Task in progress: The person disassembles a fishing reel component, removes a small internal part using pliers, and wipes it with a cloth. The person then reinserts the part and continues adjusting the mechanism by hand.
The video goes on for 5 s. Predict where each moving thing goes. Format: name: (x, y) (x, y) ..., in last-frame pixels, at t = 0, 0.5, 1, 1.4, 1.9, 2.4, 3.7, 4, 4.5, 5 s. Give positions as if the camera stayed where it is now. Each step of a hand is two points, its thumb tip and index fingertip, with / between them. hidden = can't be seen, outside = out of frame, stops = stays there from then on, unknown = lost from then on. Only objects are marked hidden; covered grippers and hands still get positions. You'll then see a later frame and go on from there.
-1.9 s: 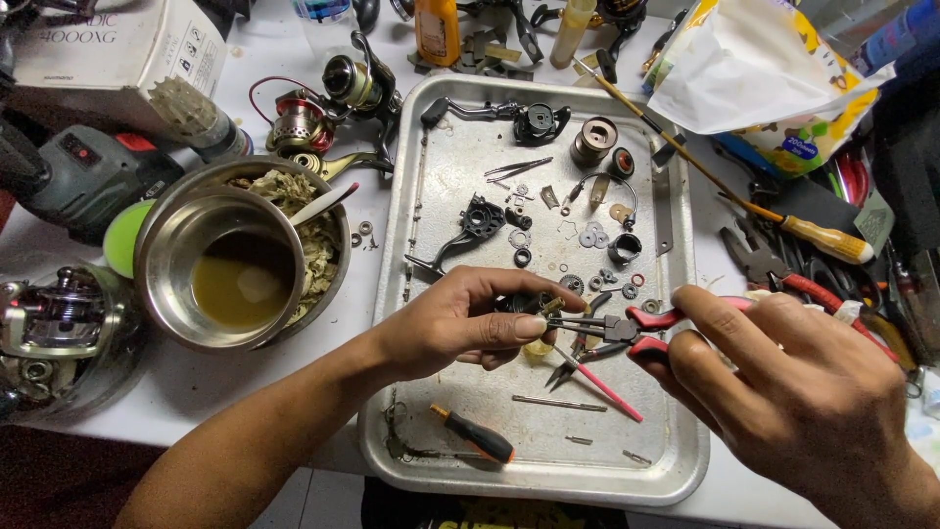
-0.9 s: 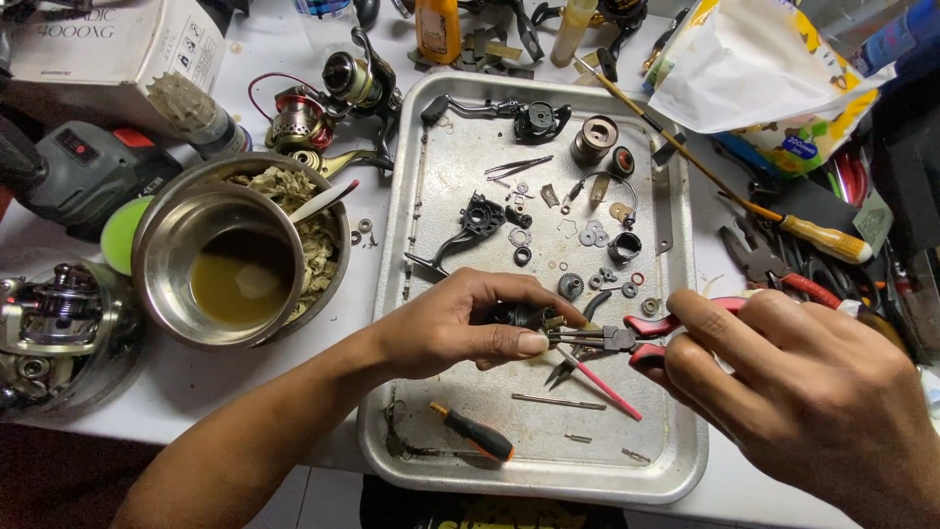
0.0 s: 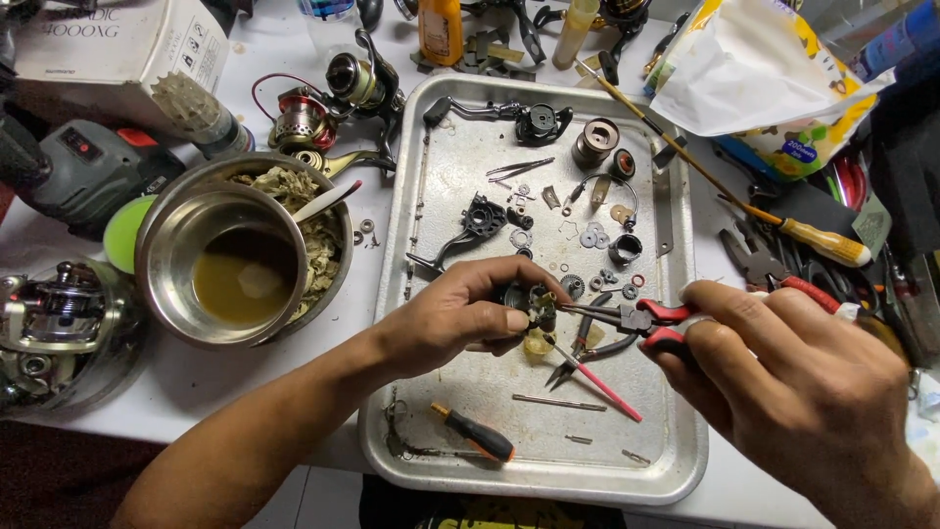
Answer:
red and black round-nose pliers: (656, 323) (627, 324) (622, 324) (623, 325) (623, 326) (624, 326) (618, 348) stops
black reel body with brass gear: (526, 304) (508, 275) (506, 283) stops
left hand: (521, 322)/(567, 307) (517, 308)/(539, 258) (520, 312)/(536, 264) stops
right hand: (658, 348)/(706, 346) (624, 343)/(655, 344) (611, 345)/(650, 350) (611, 342)/(658, 354) (616, 342)/(659, 355) (618, 346)/(651, 351) (609, 362)/(624, 366) (604, 364)/(624, 364) (607, 360)/(632, 368) (605, 362)/(620, 359)

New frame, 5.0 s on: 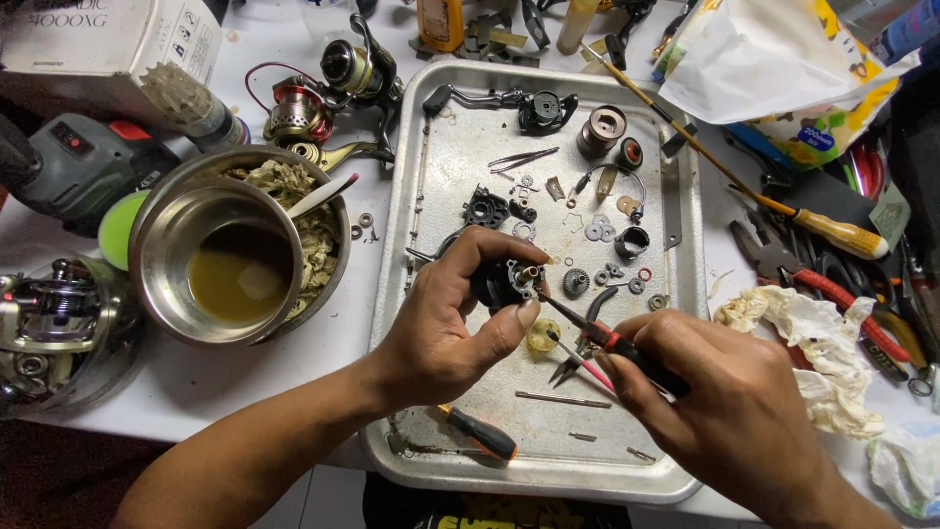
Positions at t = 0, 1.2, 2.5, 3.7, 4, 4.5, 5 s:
red and black round-nose pliers: (621, 347) (624, 354) (626, 360) (616, 365) stops
black reel body with brass gear: (510, 281) (515, 293) (520, 302) stops
left hand: (530, 310)/(538, 263) (530, 325)/(543, 277) (527, 332)/(541, 282) (533, 328)/(534, 276) (534, 329)/(535, 280) (533, 331)/(543, 283) (536, 331)/(543, 283)
right hand: (611, 362)/(627, 359) (620, 377)/(631, 373) (623, 383)/(639, 379) (616, 366)/(612, 402) (618, 366)/(616, 402) (619, 362)/(638, 396) (618, 372)/(615, 403)

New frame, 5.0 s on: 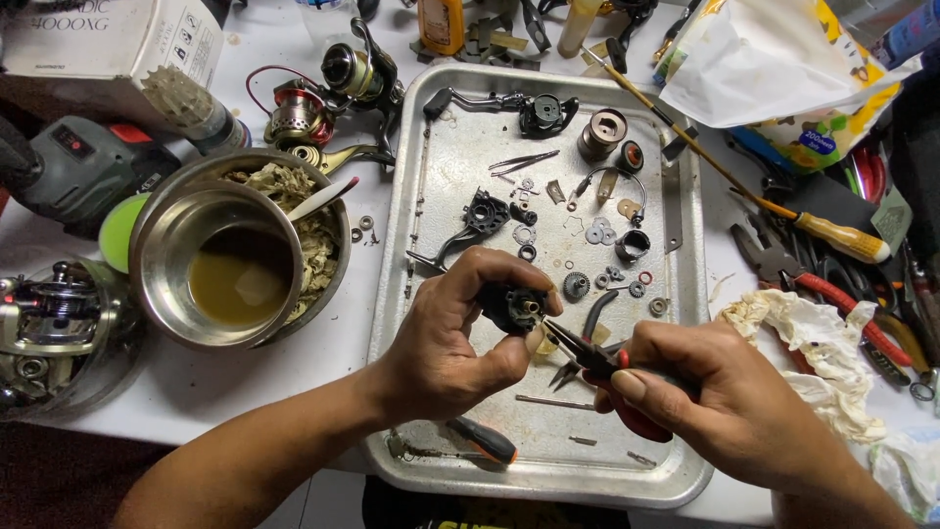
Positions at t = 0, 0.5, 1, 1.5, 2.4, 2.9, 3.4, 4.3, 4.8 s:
right hand: (617, 376)/(614, 407) (616, 372)/(612, 399) (619, 370)/(621, 400) (622, 388)/(636, 397) (616, 385)/(622, 398) (616, 382)/(633, 400) (622, 391)/(637, 399) (608, 396)/(641, 410) (606, 402)/(641, 416)

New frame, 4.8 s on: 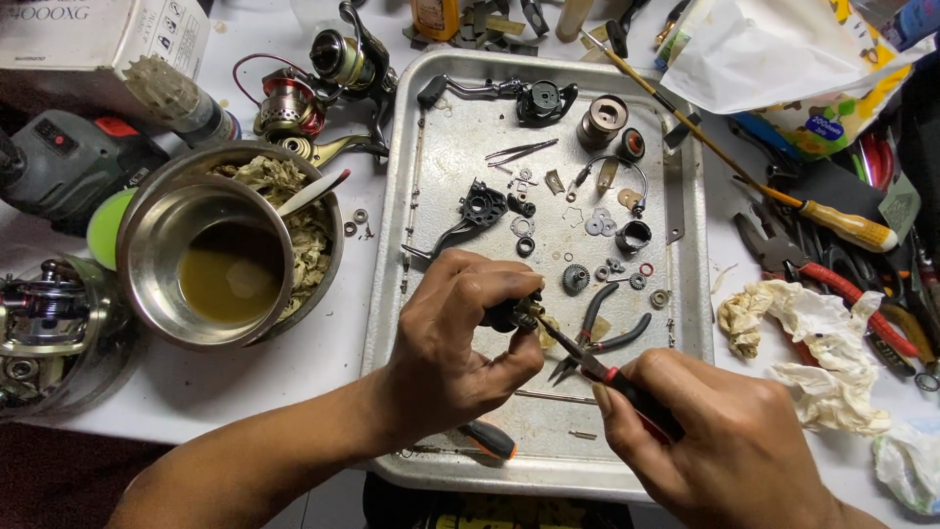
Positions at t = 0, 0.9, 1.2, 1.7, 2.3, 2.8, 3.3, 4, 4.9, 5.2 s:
red and black round-nose pliers: (614, 382) (609, 385) (610, 387) (612, 391) (622, 391) (623, 391) (623, 384) (630, 384) (738, 265) (733, 272)
black reel body with brass gear: (514, 313) (510, 320) (506, 324) (509, 327) (514, 327) (514, 326) (516, 324) (520, 325) (504, 271) (503, 278)
left hand: (531, 319)/(530, 285) (530, 327)/(527, 292) (535, 335)/(522, 300) (529, 335)/(529, 301) (531, 333)/(532, 298) (534, 334)/(534, 295) (533, 332)/(533, 295) (544, 341)/(540, 302) (502, 298)/(528, 258) (503, 303)/(529, 269)
right hand: (605, 399)/(641, 413) (600, 406)/(611, 406) (602, 408)/(611, 411) (604, 410)/(616, 411) (616, 412)/(628, 407) (622, 406)/(637, 402) (625, 393)/(650, 404) (629, 404)/(649, 407) (726, 272)/(773, 295) (726, 285)/(764, 300)

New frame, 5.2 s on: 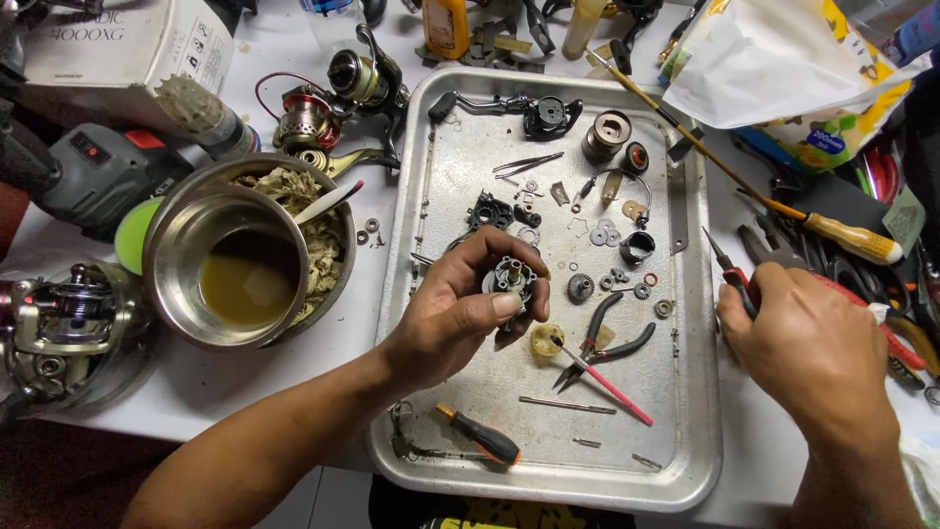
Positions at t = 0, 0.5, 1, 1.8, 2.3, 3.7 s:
red and black round-nose pliers: (737, 282) (734, 291) (733, 305) (740, 309) stops
black reel body with brass gear: (510, 282) (500, 291) (514, 290) (526, 301) (530, 303) (541, 337)
left hand: (509, 306)/(534, 275) (499, 317)/(520, 284) (506, 317)/(539, 278) (520, 314)/(554, 286) (526, 312)/(559, 291) (546, 375)/(567, 321)
right hand: (730, 294)/(769, 310) (722, 301)/(756, 307) (718, 306)/(772, 316) (556, 321)/(547, 296) (565, 324)/(549, 300) (581, 330)/(579, 315)

